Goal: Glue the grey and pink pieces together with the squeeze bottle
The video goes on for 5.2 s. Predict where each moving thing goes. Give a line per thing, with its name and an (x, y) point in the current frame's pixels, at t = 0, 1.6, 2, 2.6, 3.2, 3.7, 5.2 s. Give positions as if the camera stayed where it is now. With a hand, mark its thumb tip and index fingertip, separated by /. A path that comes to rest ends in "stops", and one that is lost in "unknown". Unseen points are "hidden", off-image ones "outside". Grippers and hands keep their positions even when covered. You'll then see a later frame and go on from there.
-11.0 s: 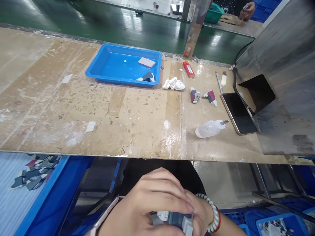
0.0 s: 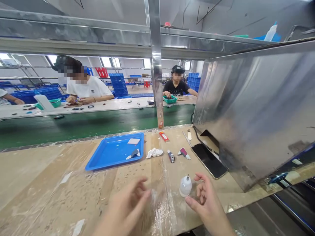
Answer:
grey and pink plastic piece: (171, 156) outside outside (138, 222) (141, 215) (141, 218) hidden
translucent squeeze bottle: (186, 186) (186, 186) (186, 186) (186, 188) (186, 189) (167, 193) (167, 197)
right hand: (188, 194)/(196, 177) outside outside (184, 198)/(189, 179) (193, 200)/(192, 186) (178, 200)/(176, 196) (179, 201)/(176, 198)

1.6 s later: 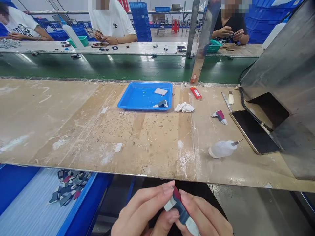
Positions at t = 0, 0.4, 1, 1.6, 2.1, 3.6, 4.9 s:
grey and pink plastic piece: (180, 208) (181, 195) (164, 159) (166, 154) (167, 156) hidden (174, 157)
translucent squeeze bottle: (223, 149) (223, 149) (222, 148) (225, 150) (214, 148) (212, 152) (210, 151)
right hand: (183, 209)/(181, 193) (178, 202)/(178, 185) (211, 155)/(219, 140) (225, 160)/(223, 147) (217, 157)/(210, 151) (217, 158)/(209, 154) (199, 160)/(198, 156)

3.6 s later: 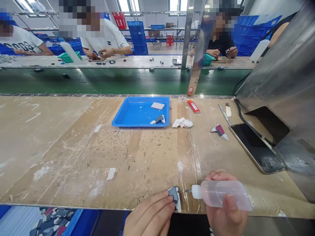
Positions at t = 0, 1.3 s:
right hand: (227, 192)/(216, 183) (205, 195)/(204, 186)

